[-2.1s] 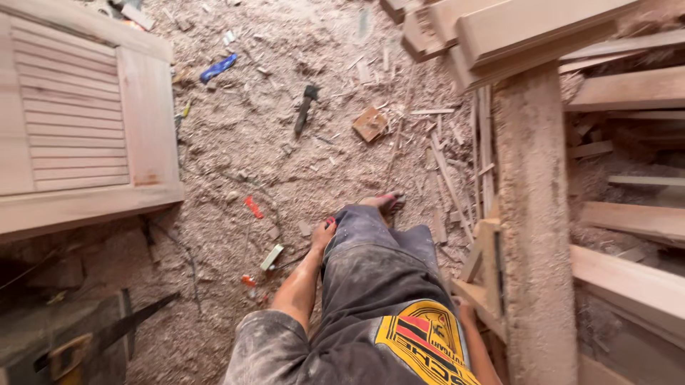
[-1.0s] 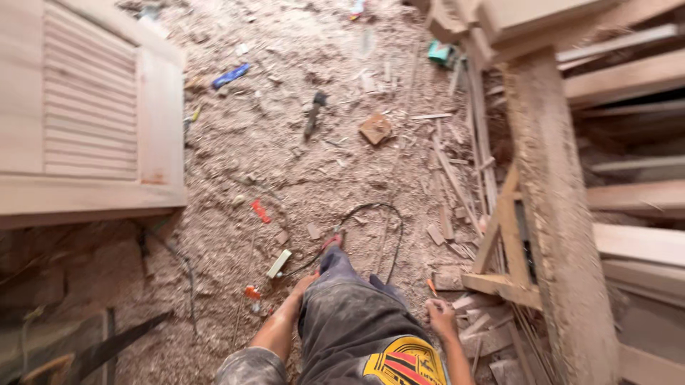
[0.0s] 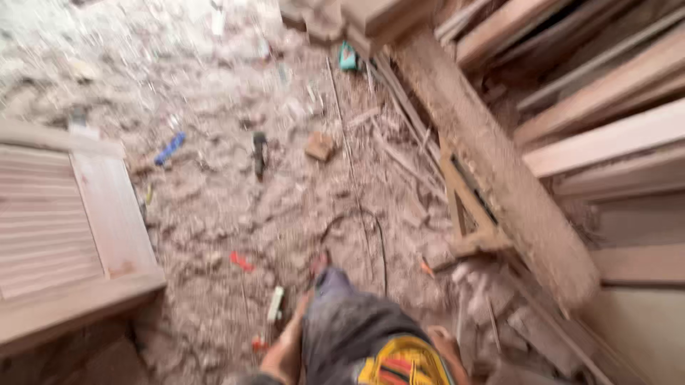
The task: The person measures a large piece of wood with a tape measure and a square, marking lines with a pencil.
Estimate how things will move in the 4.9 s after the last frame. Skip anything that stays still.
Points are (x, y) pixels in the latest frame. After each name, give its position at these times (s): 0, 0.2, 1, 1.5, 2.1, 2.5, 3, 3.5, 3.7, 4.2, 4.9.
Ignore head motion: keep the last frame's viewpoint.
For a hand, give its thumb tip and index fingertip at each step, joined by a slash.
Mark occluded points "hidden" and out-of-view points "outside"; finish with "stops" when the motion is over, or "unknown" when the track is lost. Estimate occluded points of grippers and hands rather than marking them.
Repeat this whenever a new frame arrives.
left hand: (328, 286)/(329, 281) (320, 284)/(323, 279) (297, 276)/(306, 272) (294, 299)/(296, 295) outside outside outside outside outside outside outside
right hand: (428, 317)/(426, 318) (425, 302)/(422, 303) (399, 283)/(399, 285) (389, 278)/(393, 277) (374, 324)/(376, 323) (361, 337)/(362, 331) (346, 355)/(349, 347) outside outside outside outside

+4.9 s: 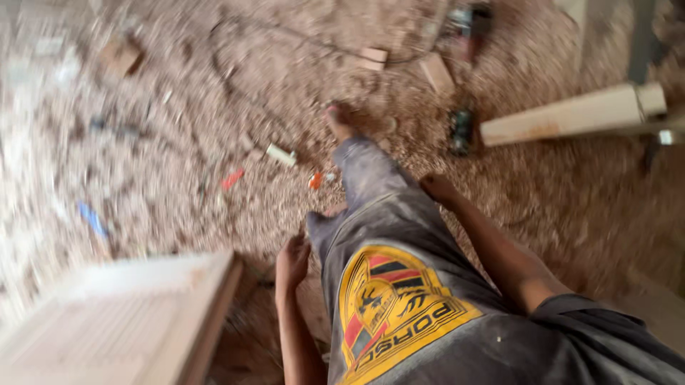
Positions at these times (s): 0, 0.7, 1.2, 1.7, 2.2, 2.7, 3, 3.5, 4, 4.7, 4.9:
left hand: (308, 241)/(300, 235) (318, 218)/(316, 215) (420, 190)/(413, 189) (478, 110)/(466, 111) (493, 143)/(486, 143) (508, 163)/(497, 162) (535, 191)/(523, 186) (570, 228)/(557, 219) outside outside outside
right hand: (408, 176)/(420, 192) (492, 157)/(485, 161) (634, 134)/(611, 146) (599, 213)/(581, 217) (541, 310)/(526, 303) outside unknown

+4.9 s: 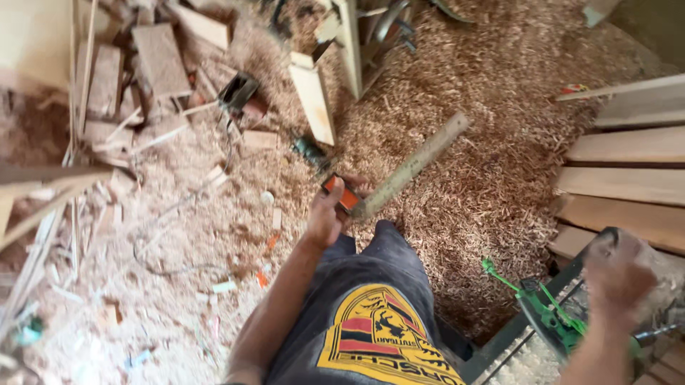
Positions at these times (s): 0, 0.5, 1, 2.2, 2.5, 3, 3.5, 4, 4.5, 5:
steel try square with orange handle: (396, 180) (310, 192) (168, 246) (29, 272) outside outside outside outside outside outside
dark pencil: hidden (333, 205) (180, 229) hidden hidden outside outside outside outside outside
left hand: (336, 180)/(351, 179) (245, 222)/(262, 212) (131, 296)/(142, 284) (39, 320)/(50, 313) (0, 318)/(14, 315) outside outside outside/(6, 313) outside outside
right hand: (608, 239)/(619, 237) (324, 185)/(319, 197) (163, 221)/(175, 222) (43, 301)/(51, 302) outside/(1, 287) outside outside outside outside outside

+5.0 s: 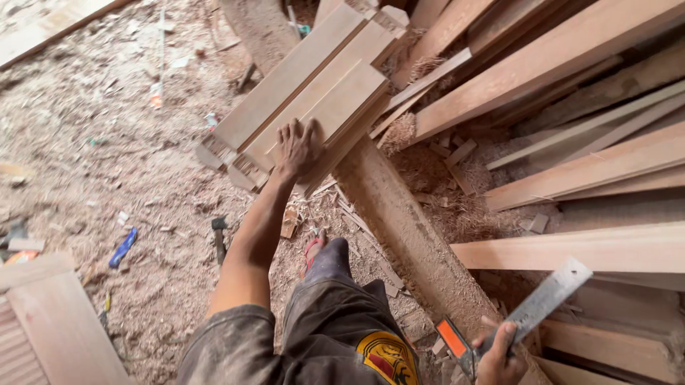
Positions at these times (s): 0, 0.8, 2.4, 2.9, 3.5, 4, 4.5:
steel try square with orange handle: (516, 324) (515, 361) hidden (499, 364) (490, 374) (493, 376) (495, 379)
dark pencil: (510, 348) outside hidden hidden hidden hidden hidden
short bevelled wooden panel: (332, 112) (417, 247) (471, 339) (471, 339) (487, 371) (489, 371) (492, 377)
short bevelled wooden panel: (348, 134) (348, 134) (339, 134) (385, 212) (413, 250) (415, 247) (415, 257)
left hand: (330, 145)/(315, 114) (448, 243)/(400, 218) (333, 186)/(309, 151) (426, 282)/(414, 232) (414, 284)/(454, 269) (414, 295)/(457, 274) (415, 294)/(458, 278)
right hand: (509, 321)/(484, 321) (501, 367)/(484, 367) unknown

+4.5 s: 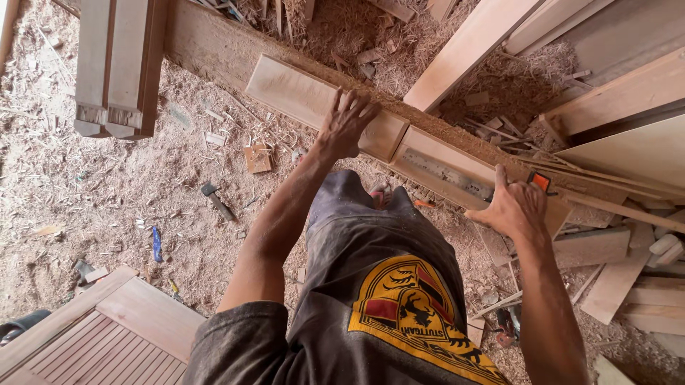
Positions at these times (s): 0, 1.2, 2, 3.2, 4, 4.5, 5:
steel try square with orange handle: (466, 183) (460, 177) (461, 178) (481, 142) (436, 151) (407, 125) (426, 126)
short bevelled wooden panel: (473, 184) (473, 179) (477, 175) (453, 171) stops
short bevelled wooden panel: (326, 107) (320, 105) (324, 105) (323, 101) (297, 94) stops
left hand: (351, 145)/(380, 103) (382, 174)/(410, 120) (395, 165)/(398, 156) (397, 156)/(420, 115) (150, 126)/(159, 109) unknown
right hand: (468, 217)/(502, 165) (466, 212)/(496, 160) (469, 210)/(501, 154) (478, 168)/(501, 171) (432, 168)/(443, 174) (406, 143)/(421, 142) (426, 147)/(438, 146)

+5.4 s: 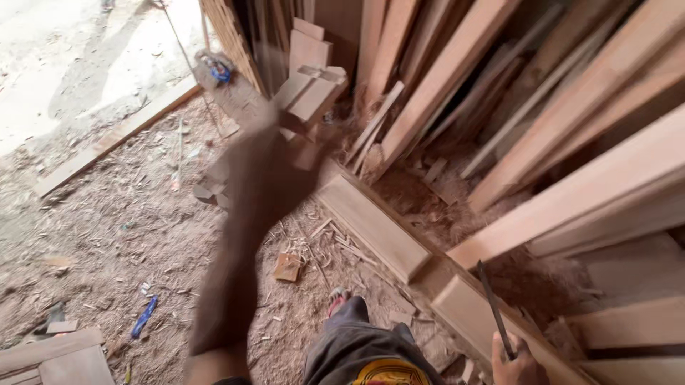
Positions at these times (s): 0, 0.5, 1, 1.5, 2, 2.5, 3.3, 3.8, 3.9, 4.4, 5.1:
steel try square with orange handle: (498, 318) (497, 323) (489, 317) (528, 336) (463, 333) (458, 332) (439, 334) (407, 285) (396, 273) (346, 225) (356, 237)
dark pencil: hidden hidden hidden hidden hidden hidden (485, 348) (446, 327) (480, 299) (454, 306) (410, 296)
left hand: (327, 140)/(318, 112) (326, 321)/(320, 326) outside (425, 354)/(439, 322) (403, 343)/(414, 330) (400, 340)/(412, 331) (384, 339)/(392, 319) (360, 274)/(353, 260) (350, 262)/(345, 246) (321, 206)/(316, 200) (339, 211)/(334, 189)
right hand: (498, 334)/(506, 339) (504, 343)/(511, 339) (496, 349)/(506, 341) (507, 349)/(499, 335) (488, 319)/(474, 303) (486, 328)/(459, 323) (490, 308)/(473, 304) (456, 286)/(446, 281) (471, 279)/(460, 275) (445, 295)/(444, 291) (398, 283)/(405, 273)

